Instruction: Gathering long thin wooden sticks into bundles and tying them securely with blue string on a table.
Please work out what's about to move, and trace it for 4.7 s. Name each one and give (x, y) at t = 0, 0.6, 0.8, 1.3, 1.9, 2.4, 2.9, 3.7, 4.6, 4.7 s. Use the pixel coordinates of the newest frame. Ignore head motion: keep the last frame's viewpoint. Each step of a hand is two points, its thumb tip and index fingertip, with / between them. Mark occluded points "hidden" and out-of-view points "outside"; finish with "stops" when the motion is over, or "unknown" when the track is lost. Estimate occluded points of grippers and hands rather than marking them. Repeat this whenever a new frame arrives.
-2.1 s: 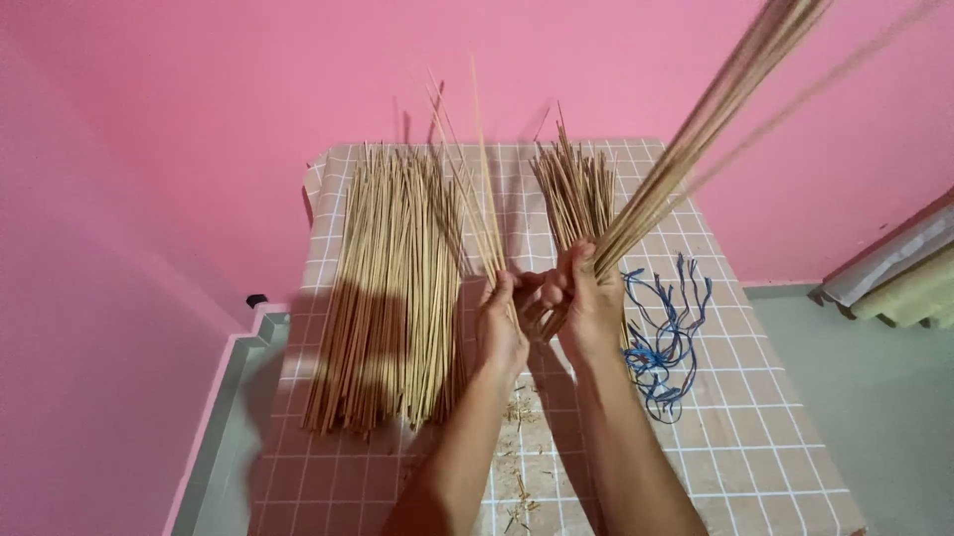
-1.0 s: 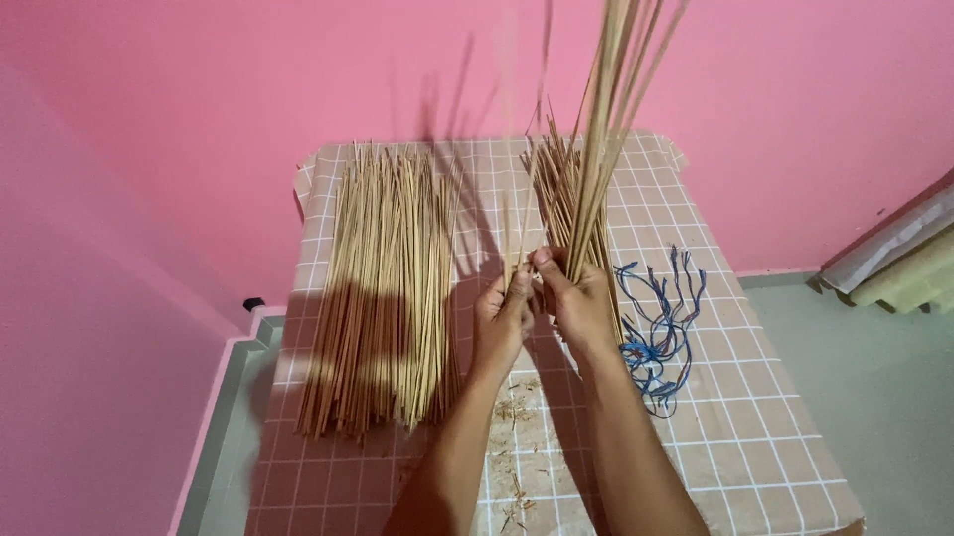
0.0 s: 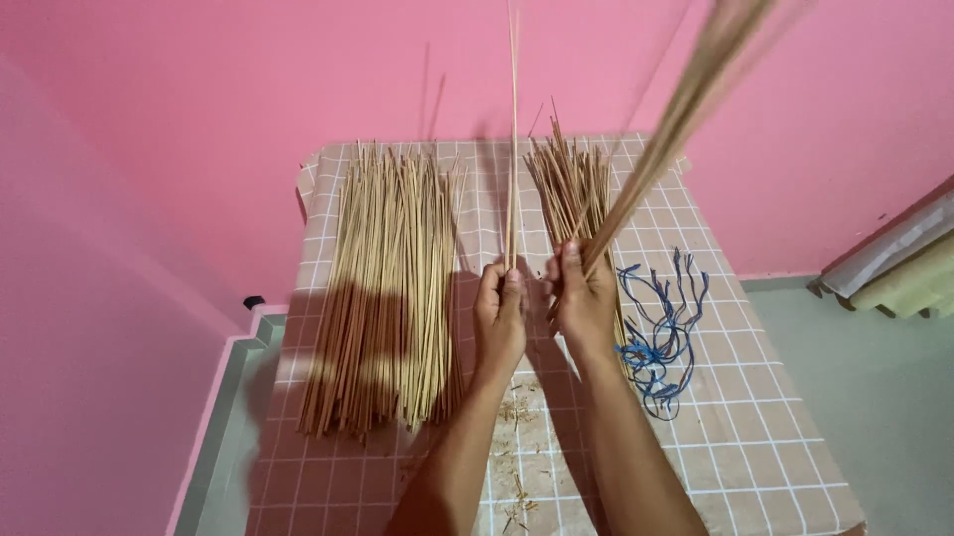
bundle of thin wooden sticks: (660, 149) (635, 146) (645, 145) (666, 154) (596, 148) (643, 150) (687, 144) (624, 148) (611, 154) (603, 155)
few thin wooden sticks: (513, 171) (509, 164) (522, 199) hidden hidden hidden hidden hidden hidden hidden
handful of thin wooden sticks: hidden hidden hidden hidden (432, 265) (419, 240) (474, 164) (494, 191) (495, 202) (500, 210)
left hand: (513, 273)/(523, 279) (509, 274)/(525, 275) (521, 277)/(530, 278) (510, 269)/(505, 259) (446, 262)/(438, 265) (432, 215)/(420, 201) (490, 251)/(489, 247) (509, 260)/(511, 246) (519, 274)/(519, 284) (527, 275)/(529, 290)
right hand: (571, 243)/(554, 259) (562, 247)/(545, 252) (571, 243)/(554, 248) (562, 247)/(544, 255) (520, 258)/(520, 296) (543, 251)/(535, 294) (572, 240)/(566, 285) (536, 255)/(527, 249) (545, 254)/(535, 259) (537, 259)/(528, 260)

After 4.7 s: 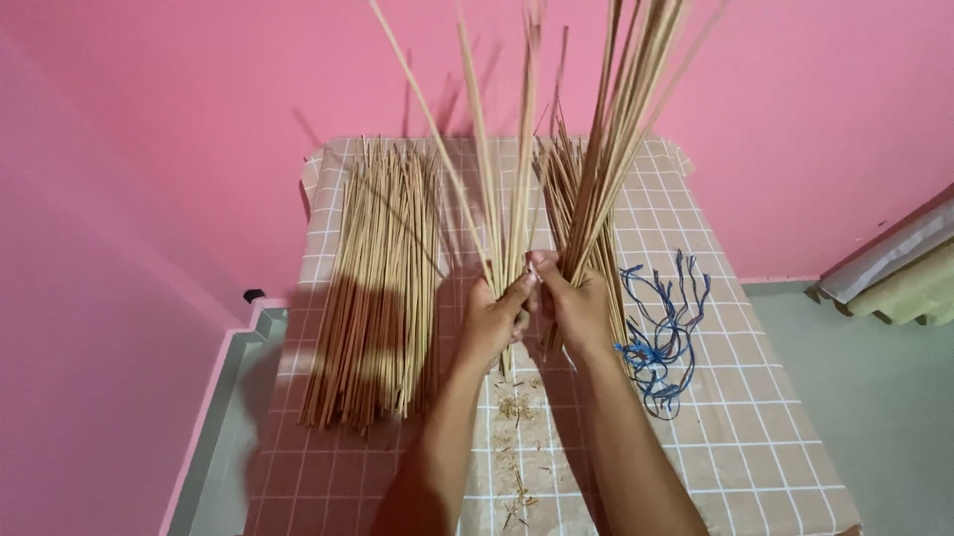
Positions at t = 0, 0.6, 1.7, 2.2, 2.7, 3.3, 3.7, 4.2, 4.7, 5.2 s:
bundle of thin wooden sticks: (610, 156) (636, 156) (620, 158) (604, 158) (673, 164) (674, 162) (658, 172) (577, 161) (580, 167) (514, 151)
handful of thin wooden sticks: (505, 208) (505, 207) (512, 216) (516, 216) (484, 224) (435, 251) (437, 278) hidden hidden hidden
left hand: (530, 273)/(531, 289) (522, 279)/(519, 270) (525, 278)/(531, 279) (534, 283)/(529, 275) (503, 267)/(519, 282) (474, 290)/(472, 314) (467, 297)/(432, 282) (614, 217)/(605, 182) (622, 223)/(609, 224) (565, 173)/(549, 227)
right hand: (541, 258)/(531, 259) (572, 246)/(554, 257) (557, 252)/(544, 259) (538, 260)/(533, 260) (582, 239)/(567, 255) (577, 242)/(560, 261) (536, 264)/(548, 292) (519, 305)/(514, 292) (521, 307)/(517, 278) (514, 324)/(531, 298)

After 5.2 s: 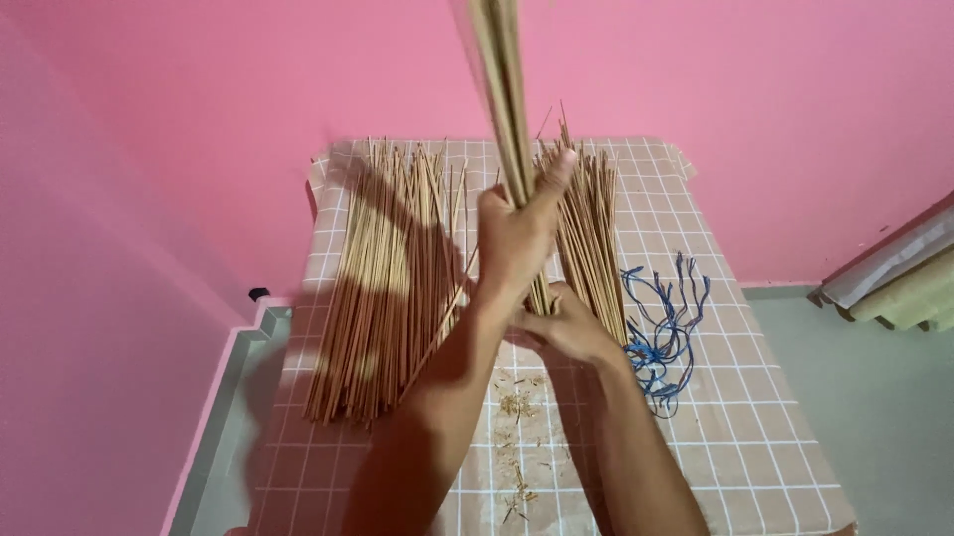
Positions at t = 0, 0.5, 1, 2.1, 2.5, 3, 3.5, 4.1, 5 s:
bundle of thin wooden sticks: (514, 149) (432, 164) (368, 176) (408, 298) (435, 294) (450, 304) (427, 290) (421, 291) (678, 193)
piece of blue string: hidden hidden hidden (639, 283) (628, 287) (588, 290) (574, 313) (576, 328) (811, 284)
left hand: (562, 168)/(547, 220) (523, 204)/(514, 241) (477, 217)/(473, 264) (538, 298)/(534, 272) (541, 316)/(577, 244) (531, 298)/(552, 289) (522, 301)/(527, 307) (539, 317)/(537, 326) (801, 250)/(817, 233)
right hand: (514, 318)/(531, 294) (524, 286)/(523, 279) (503, 316)/(518, 325) (637, 304)/(656, 301) (626, 276)/(630, 270) (611, 288)/(620, 281) (605, 355)/(614, 372) (609, 371)/(594, 375) (810, 327)/(809, 315)

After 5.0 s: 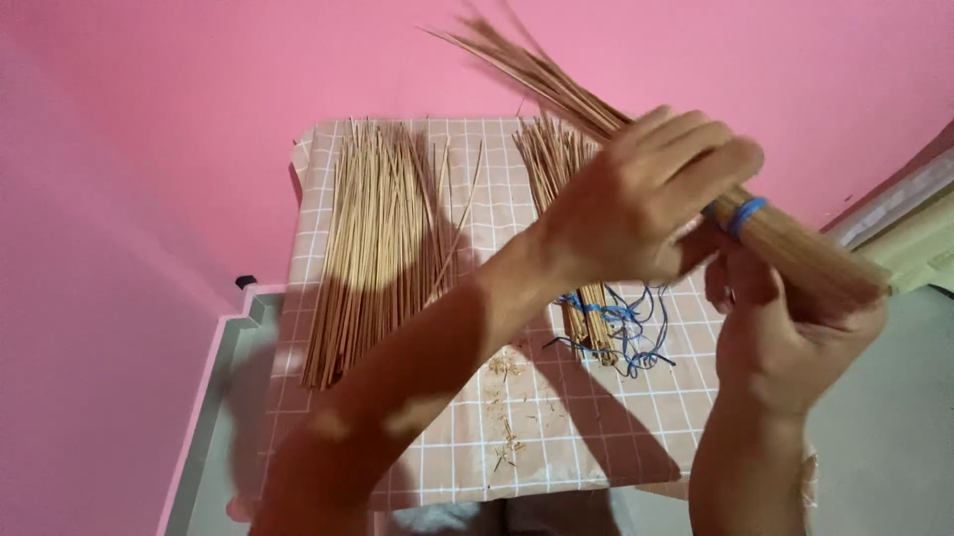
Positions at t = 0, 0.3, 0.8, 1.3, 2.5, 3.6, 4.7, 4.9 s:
bundle of thin wooden sticks: (634, 141) (588, 241) (566, 254) (544, 262) (520, 277) (521, 295) (516, 303) (517, 305)
piece of blue string: (744, 214) (637, 268) (597, 283) (574, 296) (559, 316) (551, 360) (539, 355) (539, 357)
left hand: (735, 184)/(745, 167) (613, 283)/(638, 254) (589, 276)/(561, 212) (568, 287)/(577, 264) (554, 318)/(554, 316) (549, 349)/(537, 343) (538, 356)/(532, 355) (538, 360)/(536, 356)
right hand: (746, 253)/(745, 244) (667, 281)/(661, 272) (633, 286)/(645, 259) (607, 298)/(605, 276) (566, 331)/(564, 313) (585, 349)/(570, 339) (547, 353)/(539, 344) (562, 351)/(554, 352)

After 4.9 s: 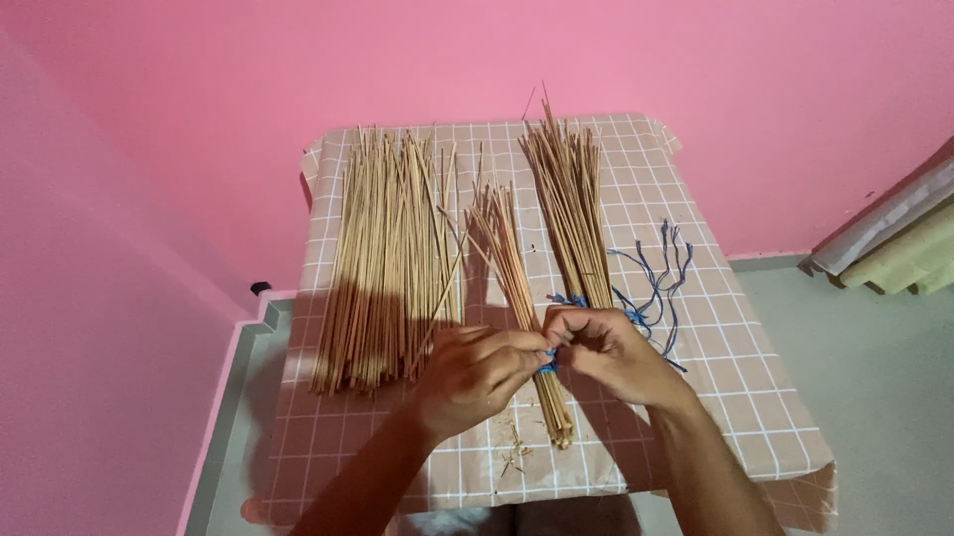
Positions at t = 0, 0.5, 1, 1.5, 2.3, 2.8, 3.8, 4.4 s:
bundle of thin wooden sticks: (523, 313) (514, 307) (591, 271) (590, 229) (591, 242) stops
piece of blue string: (547, 363) (534, 361) (631, 367) (611, 288) (604, 300) stops
bunch of blue strings: (654, 295) (654, 295) (654, 295) (654, 295) (635, 299) (666, 290) (660, 287) (665, 304)
left hand: (546, 366)/(544, 362) (520, 366)/(510, 358) (512, 362)/(508, 327) (534, 378)/(529, 342) (554, 387)/(548, 347) (548, 381)/(541, 343) (470, 343)/(455, 312) (454, 337)/(438, 322)
right hand: (570, 357)/(562, 358) (553, 348)/(541, 340) (630, 380)/(616, 305) (601, 290)/(604, 252) (645, 356)/(637, 346) (705, 267)/(703, 278) (653, 352)/(651, 336) (696, 372)/(684, 354)

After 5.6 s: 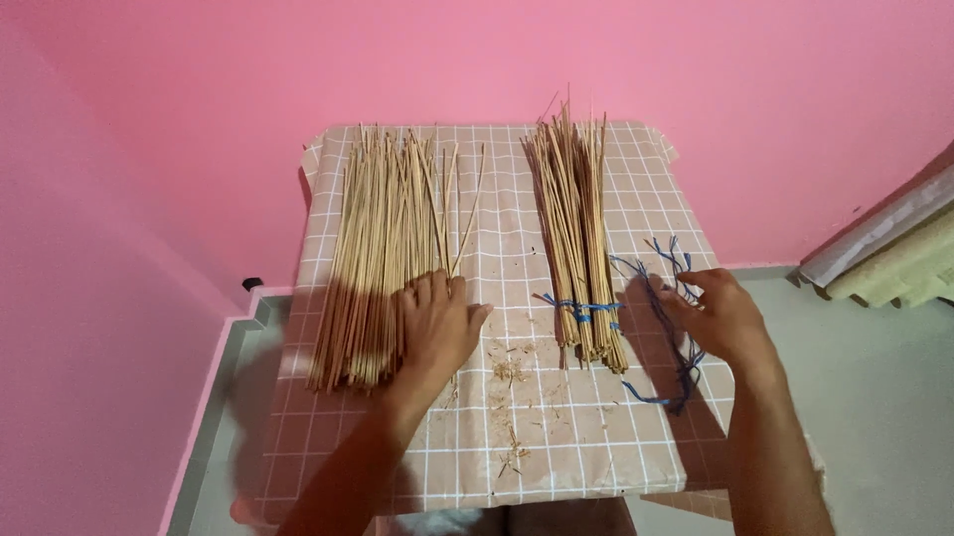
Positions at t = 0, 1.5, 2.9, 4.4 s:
handful of thin wooden sticks: (422, 261) (410, 201) (423, 156) (497, 148)
left hand: (487, 311)/(456, 287) (423, 212)/(394, 198) (457, 184)/(445, 181) (519, 248)/(523, 253)
right hand: (662, 297)/(681, 282) (631, 353)/(630, 320) (475, 281)/(455, 269) (529, 238)/(522, 234)

